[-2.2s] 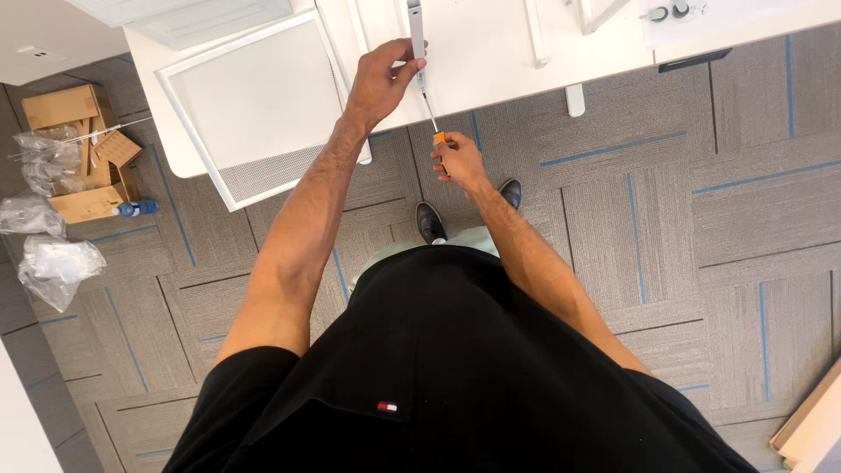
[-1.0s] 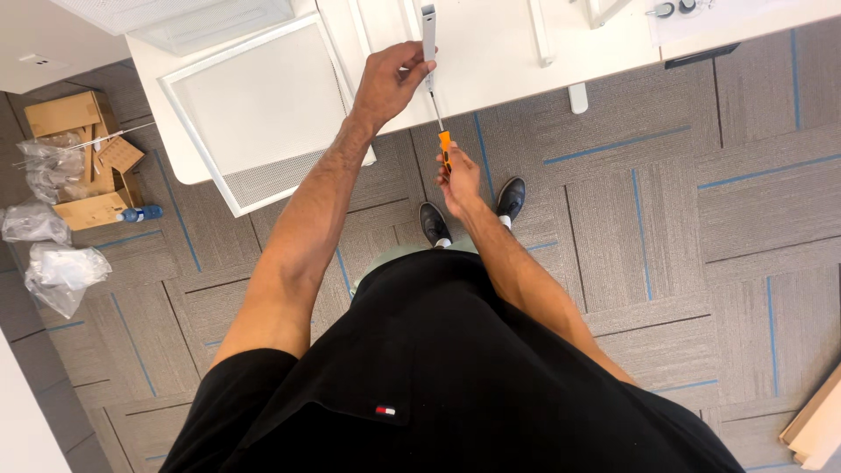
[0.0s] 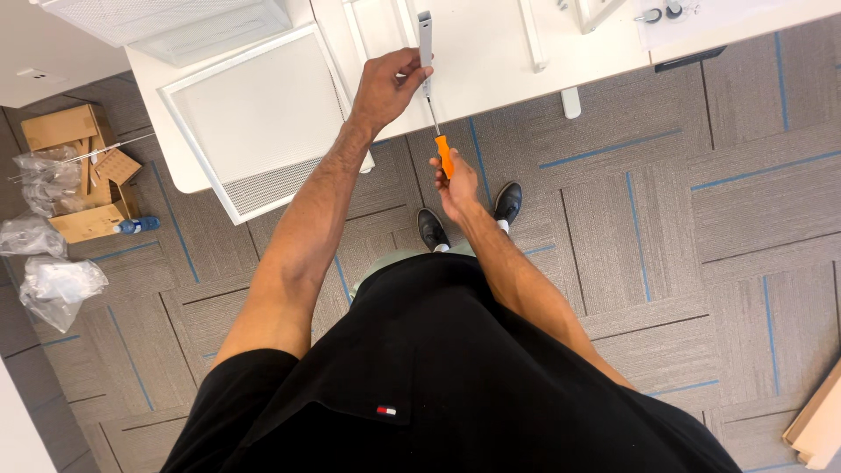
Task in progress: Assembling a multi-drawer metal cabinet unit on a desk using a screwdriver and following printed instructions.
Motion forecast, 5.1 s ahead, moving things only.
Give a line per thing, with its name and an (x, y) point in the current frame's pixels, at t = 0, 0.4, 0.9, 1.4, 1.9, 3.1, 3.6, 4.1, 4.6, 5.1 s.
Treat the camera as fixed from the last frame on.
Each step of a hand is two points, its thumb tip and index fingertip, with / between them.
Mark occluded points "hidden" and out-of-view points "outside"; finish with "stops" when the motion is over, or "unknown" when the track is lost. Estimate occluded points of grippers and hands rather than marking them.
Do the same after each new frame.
white metal frame with two upright posts: (497, 13) (496, 11) (493, 4) outside outside outside outside outside outside outside
right hand: (453, 150)/(442, 150) (458, 145)/(451, 149) (446, 149)/(451, 148) (445, 144)/(450, 149) (463, 141)/(448, 143) (458, 133)/(438, 146) (442, 138)/(438, 150) (436, 144)/(451, 145) (437, 134)/(450, 143) (452, 131)/(436, 143)

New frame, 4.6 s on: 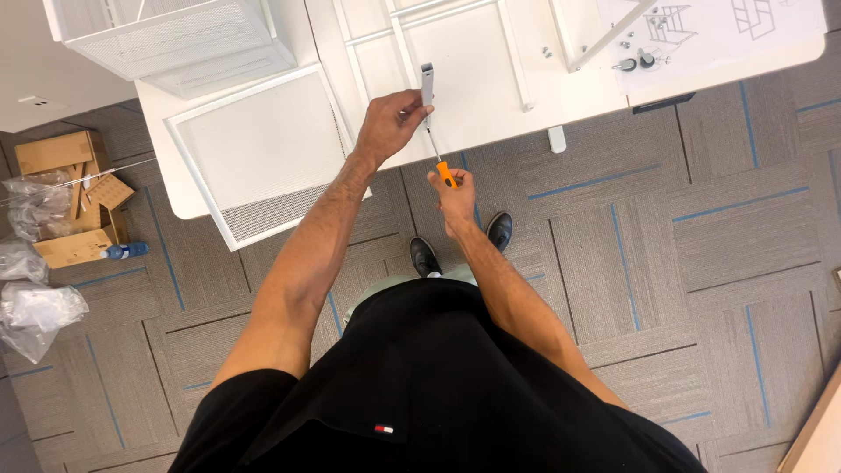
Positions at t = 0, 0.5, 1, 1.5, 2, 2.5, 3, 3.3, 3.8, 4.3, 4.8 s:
orange-handled screwdriver: (442, 166) (440, 166) (442, 166) (447, 167) (445, 166) (449, 166) (445, 166) (498, 161) (681, 38) (625, 12) (597, 23)
white metal frame with two upright posts: (476, 13) (472, 9) (470, 8) (471, 9) (473, 1) outside outside outside outside outside outside
left hand: (428, 108)/(427, 100) (428, 107)/(426, 100) (428, 109)/(428, 101) (429, 109)/(428, 101) (433, 110)/(431, 103) (435, 105)/(432, 101) (431, 103)/(428, 100) (435, 105)/(430, 102) (440, 112)/(429, 93) (438, 112)/(428, 98) (431, 129)/(421, 103)
right hand: (435, 166)/(446, 175) (449, 164)/(434, 174) (453, 164)/(437, 175) (443, 165)/(447, 169) (439, 163)/(448, 167) (445, 166)/(452, 164) (448, 167)/(445, 169) (493, 166)/(495, 163) (677, 53)/(683, 41) (620, 29)/(617, 21) (583, 51)/(588, 36)

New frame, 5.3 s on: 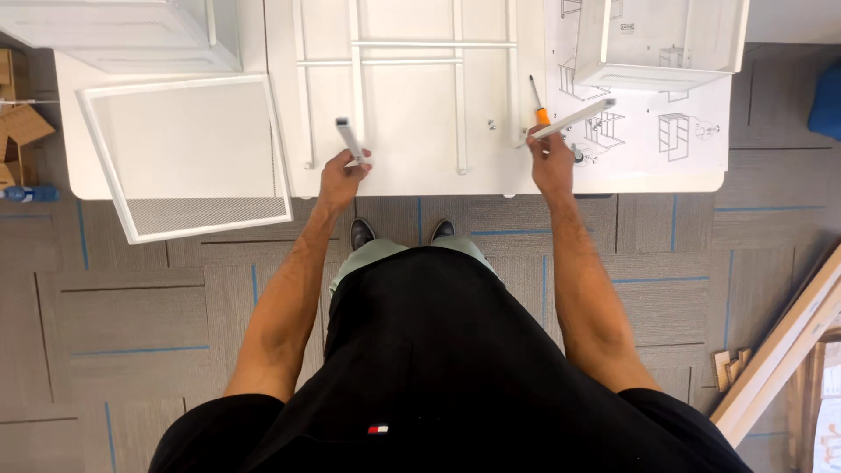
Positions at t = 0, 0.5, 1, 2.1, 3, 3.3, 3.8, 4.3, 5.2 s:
white ladder-like side frame: (380, 62) (380, 62) (380, 62) (381, 64) (381, 66) (376, 66) (349, 83) (275, 113) (261, 110)
left hand: (365, 165)/(367, 150) (371, 157)/(375, 147) (348, 156)/(353, 140) (313, 132)/(292, 107) (310, 121)/(296, 107) (305, 122)/(292, 109) (268, 113)/(277, 123) (196, 150)/(210, 160) (178, 155)/(190, 160)
right hand: (525, 136)/(526, 132) (537, 136)/(541, 128) (532, 143)/(554, 132) (531, 131)/(534, 131) (523, 140)/(523, 140) (527, 139)/(527, 138) (527, 135)/(530, 137) (528, 135)/(531, 137) (517, 148)/(519, 147)

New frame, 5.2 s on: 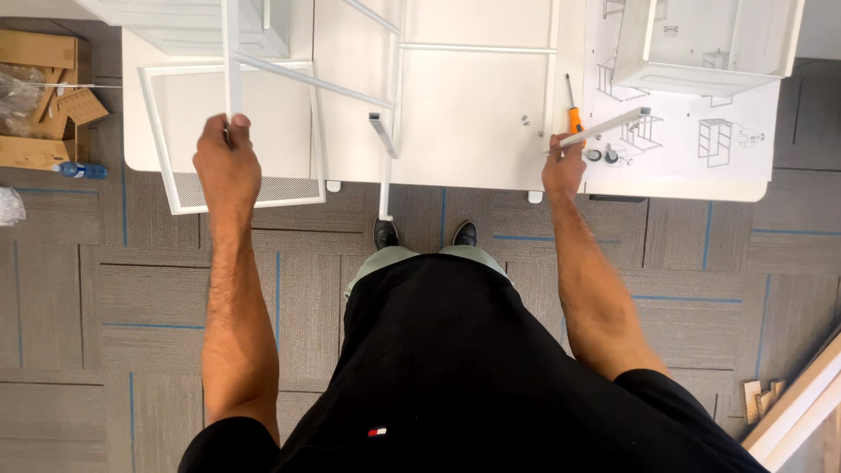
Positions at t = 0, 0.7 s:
white ladder-like side frame: (313, 81) (272, 21)
left hand: (233, 118)/(242, 126) (161, 46)/(171, 71)
right hand: (556, 139)/(558, 139) (527, 173)/(546, 159)

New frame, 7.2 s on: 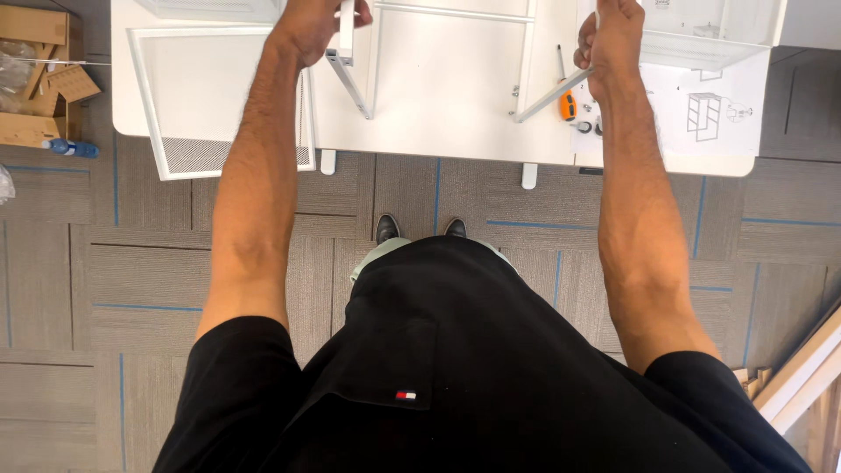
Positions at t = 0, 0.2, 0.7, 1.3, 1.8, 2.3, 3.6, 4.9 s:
white ladder-like side frame: (473, 3) (473, 6) (466, 9) (467, 7) (468, 17) (468, 26) (461, 23) (461, 23)
small metal screw: (511, 113) (511, 113) (511, 113) (511, 113) (511, 113) (511, 113) (511, 113) (490, 116)
left hand: outside (366, 6)/(367, 1) (344, 11)/(349, 18) (355, 14)/(362, 32) (356, 29)/(350, 20) (359, 39)/(354, 30) (378, 136)/(393, 157) (492, 120)/(492, 122)
right hand: outside/(606, 17) (601, 3)/(604, 13) (595, 2)/(588, 12) outside/(588, 2) (592, 9)/(599, 23) (589, 16)/(600, 27) (595, 141)/(589, 139) (567, 105)/(583, 86)

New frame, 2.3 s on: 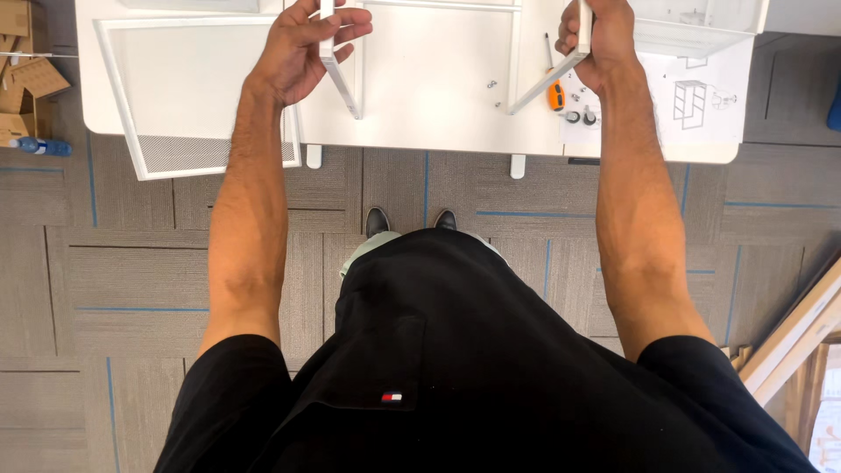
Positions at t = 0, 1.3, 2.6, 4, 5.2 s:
orange-handled screwdriver: (553, 84) (553, 84) (567, 70) (394, 251) (305, 191)
white ladder-like side frame: (456, 8) (449, 5) (449, 5) hidden (464, 42)
small metal screw: (497, 105) (497, 105) (479, 103) (365, 203) (293, 127)
left hand: (343, 22)/(338, 12) (366, 124)/(382, 146) (481, 107)/(482, 108) (369, 186)/(378, 184) (314, 24)/(324, 36)
right hand: outside/(591, 8) (585, 126)/(579, 124) (557, 90)/(572, 70) (406, 251)/(407, 228) (327, 186)/(332, 182)

